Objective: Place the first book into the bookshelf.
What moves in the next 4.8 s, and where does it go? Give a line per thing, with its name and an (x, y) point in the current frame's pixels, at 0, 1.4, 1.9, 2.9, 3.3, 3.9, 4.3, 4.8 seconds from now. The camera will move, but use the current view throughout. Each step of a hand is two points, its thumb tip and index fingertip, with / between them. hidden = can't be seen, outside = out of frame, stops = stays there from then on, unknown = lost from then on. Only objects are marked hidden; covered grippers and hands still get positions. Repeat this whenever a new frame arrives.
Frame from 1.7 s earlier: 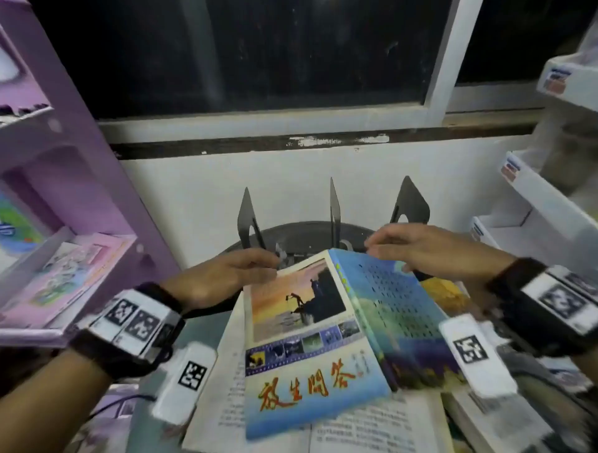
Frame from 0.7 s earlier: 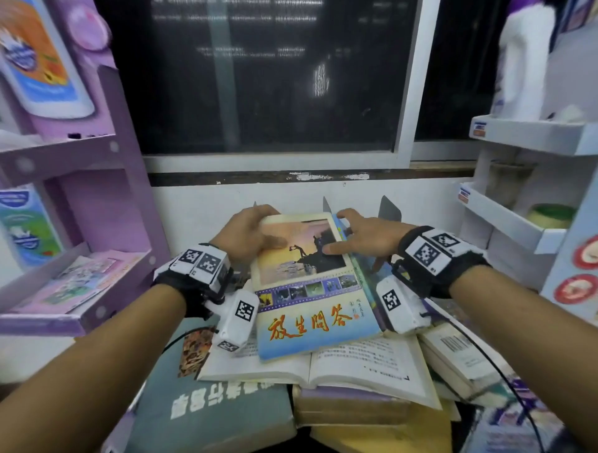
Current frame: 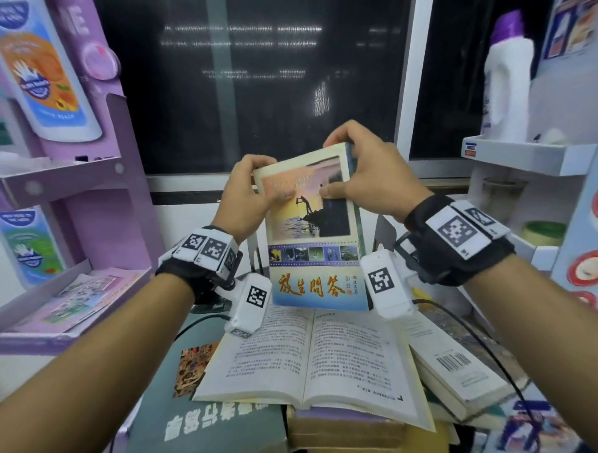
blue book with sunset cover: (313, 234) (298, 205) (281, 221) (257, 244) (256, 250) stops
left hand: (292, 188)/(274, 161) (251, 207)/(250, 200) (252, 229)/(252, 223) (252, 243)/(252, 229) (250, 248)/(251, 232) (252, 260)/(248, 232) (249, 261)/(248, 233) (250, 260)/(252, 236)
right hand: (320, 191)/(330, 151) (314, 171)/(311, 146) (295, 193)/(296, 179) (245, 219)/(253, 206) (243, 232)/(251, 217) (239, 240)/(250, 219) (242, 233)/(250, 224) (240, 232)/(250, 224)

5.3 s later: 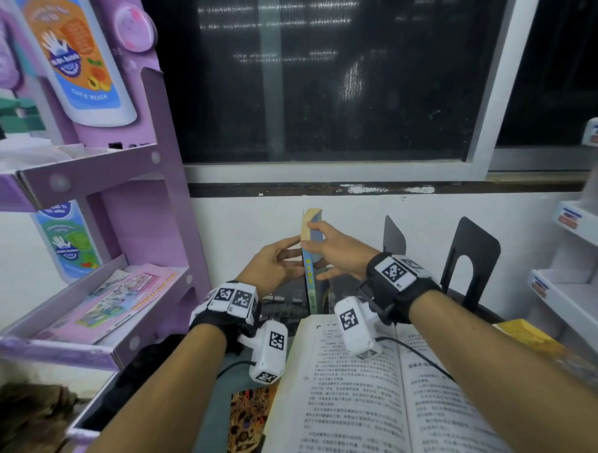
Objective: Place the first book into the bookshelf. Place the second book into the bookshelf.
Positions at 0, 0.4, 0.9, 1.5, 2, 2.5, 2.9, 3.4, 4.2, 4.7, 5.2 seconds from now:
pale yellow paperback: (397, 388) (397, 388) (397, 388) (387, 375) (384, 374) (382, 374) (384, 376) (394, 344) (406, 295) (374, 297) (355, 304)
left hand: (301, 272)/(306, 241) (312, 275)/(309, 252) (326, 298)/(316, 277) (353, 357)/(330, 339) (343, 366)/(327, 340) (352, 373)/(311, 302) (328, 344)/(316, 301) (340, 297)/(331, 233) (361, 274)/(341, 199) (363, 255)/(338, 218) (372, 251)/(349, 229)
right hand: (301, 242)/(307, 224) (303, 259)/(314, 229) (339, 294)/(339, 284) (465, 359)/(467, 346) (458, 380)/(471, 374) (462, 374)/(483, 358) (471, 363)/(483, 339) (492, 307)/(502, 275) (494, 258)/(515, 227) (436, 242)/(450, 223) (385, 251)/(383, 215)

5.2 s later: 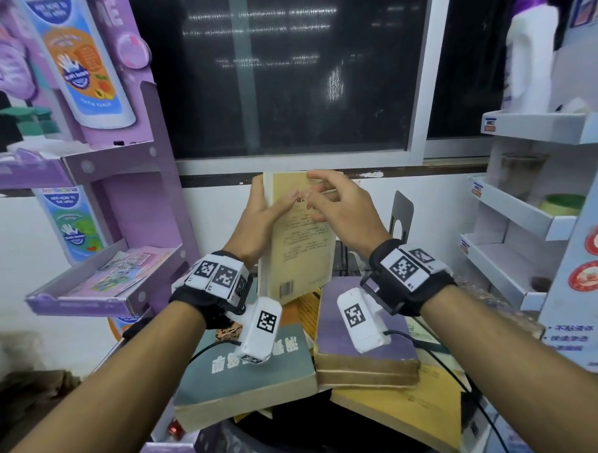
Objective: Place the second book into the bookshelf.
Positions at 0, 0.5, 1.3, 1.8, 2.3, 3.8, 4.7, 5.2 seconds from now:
pale yellow paperback: (299, 238) (286, 227) (271, 231) (308, 205) (304, 192) (265, 204) stops
left hand: (294, 189)/(286, 182) (264, 186)/(262, 180) (260, 178)/(271, 176) (273, 169)/(271, 162) (276, 195)/(277, 192) (275, 230)/(275, 198) (282, 238)/(274, 196) (283, 238)/(274, 197)
right hand: (301, 188)/(306, 173) (304, 199)/(322, 159) (284, 202)/(279, 163) (321, 176)/(320, 150) (319, 176)/(322, 155) (275, 202)/(274, 195) (284, 228)/(277, 206) (282, 226)/(275, 203)

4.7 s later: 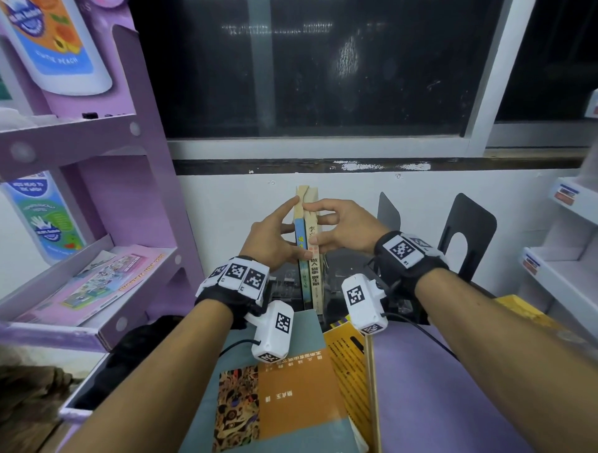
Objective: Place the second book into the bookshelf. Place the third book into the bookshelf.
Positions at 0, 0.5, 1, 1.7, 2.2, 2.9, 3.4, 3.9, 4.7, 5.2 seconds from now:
pale yellow paperback: (314, 250) (313, 251) (319, 258) (320, 311) stops
gray-green book with orange band: (278, 392) (278, 392) (278, 392) (278, 392) (279, 388) (279, 390) (266, 371) (236, 310) (247, 315) (246, 316)
left hand: (309, 258)/(298, 197) (309, 257)/(297, 199) (314, 246)/(291, 205) (275, 296)/(256, 258) (239, 359)/(212, 334) (224, 404)/(205, 327) (212, 375)/(195, 286) (177, 318)/(133, 236) (153, 269)/(177, 239) (144, 227)/(166, 224)
right hand: (312, 244)/(302, 212) (309, 241)/(300, 208) (302, 240)/(317, 199) (289, 310)/(299, 277) (273, 378)/(305, 340) (279, 428)/(303, 378) (279, 420)/(302, 373) (266, 334)/(281, 237) (247, 278)/(288, 201) (237, 267)/(257, 222)

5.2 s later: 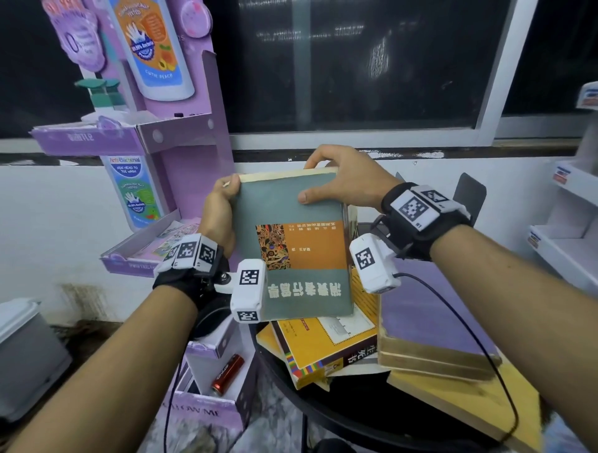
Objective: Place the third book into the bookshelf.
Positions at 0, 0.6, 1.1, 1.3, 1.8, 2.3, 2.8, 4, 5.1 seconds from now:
gray-green book with orange band: (293, 245) (313, 249) (314, 247) (315, 249) (316, 248) (361, 213) (393, 179) (361, 204) (352, 209)
left hand: (237, 178)/(247, 178) (265, 160)/(283, 165) (281, 186)/(271, 177) (286, 191)/(276, 175) (283, 174)/(288, 170) (296, 157)/(296, 153) (330, 167)/(323, 161) (345, 178)/(344, 173) (350, 204)/(337, 176)
right hand: (297, 194)/(307, 171) (308, 207)/(310, 169) (313, 190)/(323, 170) (294, 185)/(317, 178) (311, 186)/(322, 171) (357, 148)/(369, 144) (396, 120)/(410, 114) (357, 162)/(363, 162) (332, 179)/(346, 175)

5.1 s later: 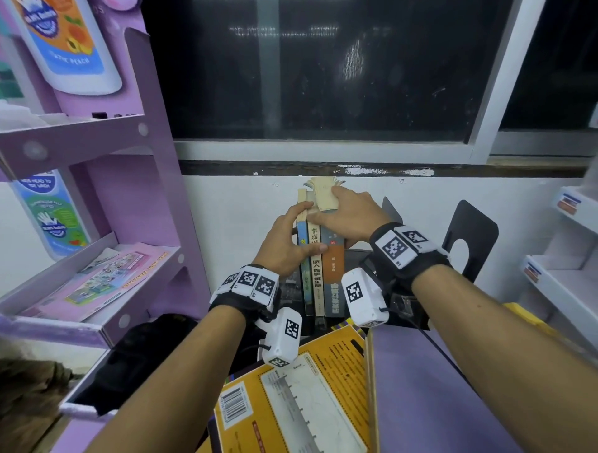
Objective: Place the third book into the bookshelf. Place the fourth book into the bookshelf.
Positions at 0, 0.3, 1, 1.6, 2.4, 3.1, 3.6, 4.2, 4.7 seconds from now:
gray-green book with orange band: (332, 250) (331, 251) (328, 251) (333, 254) (344, 258) (344, 258) (344, 258) (344, 258) hidden
thick purple book: (432, 392) (432, 392) (432, 392) (432, 392) (432, 392) (412, 383) (415, 388) (417, 360) (394, 287)
left hand: (329, 244)/(312, 204) (324, 244)/(309, 204) (324, 244)/(306, 202) (323, 246)/(301, 208) (389, 307)/(353, 274) (416, 398)/(404, 378) (417, 423)/(402, 362) (412, 406)/(406, 306) (390, 334)/(382, 231)
right hand: (306, 212)/(324, 204) (307, 217)/(323, 202) (314, 229)/(326, 191) (331, 236)/(337, 201) (419, 324)/(421, 312) (452, 378)/(472, 363) (455, 417)/(491, 417) (464, 405)/(483, 297) (423, 321)/(477, 223)

